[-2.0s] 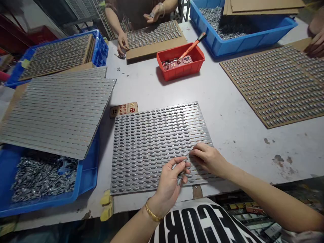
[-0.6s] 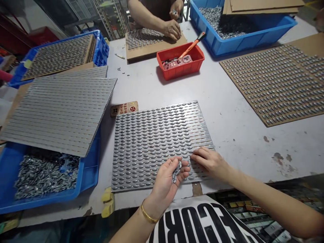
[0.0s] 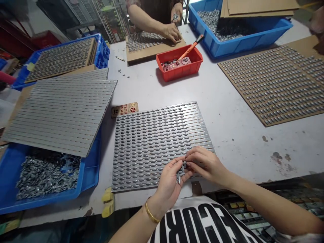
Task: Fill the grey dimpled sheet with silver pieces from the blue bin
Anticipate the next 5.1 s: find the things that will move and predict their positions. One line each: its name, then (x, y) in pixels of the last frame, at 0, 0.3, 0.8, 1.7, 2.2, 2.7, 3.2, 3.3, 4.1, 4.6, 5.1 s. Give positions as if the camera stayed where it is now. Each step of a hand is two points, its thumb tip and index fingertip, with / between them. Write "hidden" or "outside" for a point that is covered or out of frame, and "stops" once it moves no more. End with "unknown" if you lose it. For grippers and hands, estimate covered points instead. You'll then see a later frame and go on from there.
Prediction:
handful of small silver pieces: (181, 172) (182, 176) (183, 179) (182, 183) (185, 184) (186, 187) (180, 186) (180, 187) (185, 191) (189, 193) (185, 193)
left hand: (183, 160)/(186, 158) (188, 162)/(191, 161) (187, 170)/(189, 165) (188, 170)/(187, 168) (191, 169)/(188, 172) (191, 170)/(191, 174) (181, 172)/(181, 172) (182, 172)/(183, 172) (190, 174)/(192, 175) (197, 180)/(201, 181) (191, 184)/(189, 179)
right hand: (191, 162)/(187, 163) (194, 165)/(189, 165) (204, 164)/(193, 161) (199, 163)/(191, 162) (197, 173)/(192, 173) (199, 175)/(195, 174) (199, 169)/(191, 167) (200, 169)/(192, 167) (197, 175)/(194, 176) (205, 186)/(193, 183) (199, 177)/(193, 173)

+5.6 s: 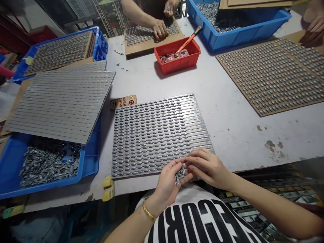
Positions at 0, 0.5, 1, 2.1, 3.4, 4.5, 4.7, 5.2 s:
handful of small silver pieces: (180, 175) (182, 176) (179, 179) (178, 180) (173, 183) (152, 179) (151, 176) (127, 214)
left hand: (183, 163)/(187, 160) (187, 165)/(189, 160) (182, 166)/(184, 165) (186, 170)/(185, 168) (175, 171)/(177, 167) (153, 163)/(156, 166) (152, 161)/(155, 163) (128, 197)/(133, 189)
right hand: (193, 167)/(185, 160) (192, 167)/(182, 162) (200, 163)/(198, 164) (197, 163)/(194, 165) (198, 168)/(192, 168) (207, 140)/(207, 132) (207, 139)/(207, 133) (214, 141)/(212, 135)

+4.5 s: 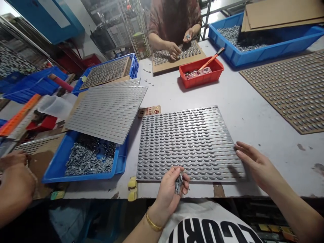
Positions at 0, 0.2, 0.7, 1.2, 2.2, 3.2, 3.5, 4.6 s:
handful of small silver pieces: (179, 184) (177, 180) (150, 216) (147, 203) (146, 177) (142, 167) (147, 168) (204, 163)
grey dimpled sheet: (185, 144) (185, 144) (185, 144) (183, 147) (176, 134) stops
left hand: (180, 168)/(182, 171) (178, 166)/(181, 168) (152, 198)/(155, 192) (147, 189)/(152, 184) (147, 164)/(152, 168) (142, 154)/(148, 157) (148, 158)/(151, 156) (218, 163)/(213, 162)
right hand: (237, 152)/(236, 143) (237, 151)/(235, 144) (244, 154)/(241, 147) (242, 156)/(238, 150) (182, 120)/(178, 117) (154, 112)/(148, 113) (154, 109)/(149, 110) (224, 165)/(216, 161)

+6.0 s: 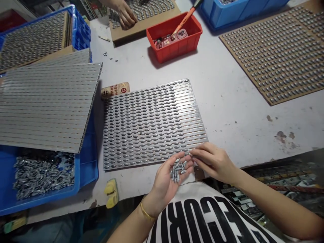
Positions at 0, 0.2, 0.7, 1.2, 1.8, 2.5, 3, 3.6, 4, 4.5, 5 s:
handful of small silver pieces: (178, 170) (180, 169) (182, 175) (173, 175) (177, 174) (185, 175) (181, 173) (178, 167) (181, 167) (180, 167) (179, 165)
left hand: (176, 157)/(183, 153) (178, 156)/(185, 152) (184, 161)/(190, 159) (175, 164)/(178, 159) (183, 164)/(184, 161) (191, 162)/(191, 167) (183, 163)/(184, 160) (176, 152)/(185, 150) (181, 156)/(186, 151) (183, 158)/(185, 153) (184, 155)/(185, 152)
right hand: (197, 159)/(189, 154) (193, 165)/(184, 161) (203, 163)/(192, 157) (198, 151)/(191, 152) (199, 151)/(191, 152) (201, 160)/(196, 160) (195, 149)/(189, 150) (191, 163)/(183, 160) (194, 165)/(188, 166) (195, 142)/(188, 144) (196, 143)/(188, 145)

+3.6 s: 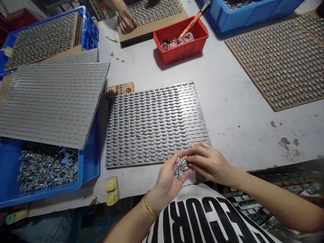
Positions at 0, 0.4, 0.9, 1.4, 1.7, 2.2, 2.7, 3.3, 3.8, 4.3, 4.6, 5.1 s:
handful of small silver pieces: (180, 168) (183, 169) (182, 168) (181, 166) (179, 165) (175, 161) (179, 164) (183, 162) (170, 161) (179, 159) (180, 160) (183, 158)
left hand: (178, 153)/(187, 151) (183, 157)/(188, 153) (186, 159)/(187, 154) (186, 157)/(188, 153) (188, 156)/(185, 158) (177, 151)/(180, 146) (180, 151)/(185, 152) (184, 151)/(190, 149) (172, 149)/(175, 145) (182, 147)/(182, 147) (185, 145)/(185, 149) (186, 144)/(190, 141)
right hand: (193, 165)/(185, 161) (196, 167)/(190, 168) (198, 144)/(191, 146) (198, 145)/(191, 147) (197, 154)/(187, 149) (200, 144)/(193, 145) (197, 142)/(191, 144) (192, 150)/(187, 151) (195, 138)/(189, 139) (195, 142)/(188, 139) (192, 148)/(187, 149) (193, 144)/(191, 146)

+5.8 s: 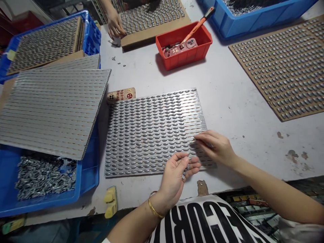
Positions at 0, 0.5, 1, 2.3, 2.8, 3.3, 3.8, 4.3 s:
handful of small silver pieces: (185, 171) (183, 172) (183, 172) (185, 168) (169, 159) (177, 164) (180, 161) (179, 157)
left hand: (189, 156)/(188, 155) (187, 156)/(188, 157) (187, 157)/(188, 157) (191, 152)/(193, 149) (172, 149)/(175, 145) (181, 154)/(181, 151) (186, 147)/(186, 146) (181, 147)/(182, 143)
right hand: (200, 142)/(194, 140) (196, 146)/(191, 145) (197, 144)/(190, 144) (198, 153)/(189, 151) (198, 139)/(195, 138) (194, 137)/(192, 139) (193, 153)/(186, 151) (196, 137)/(190, 137)

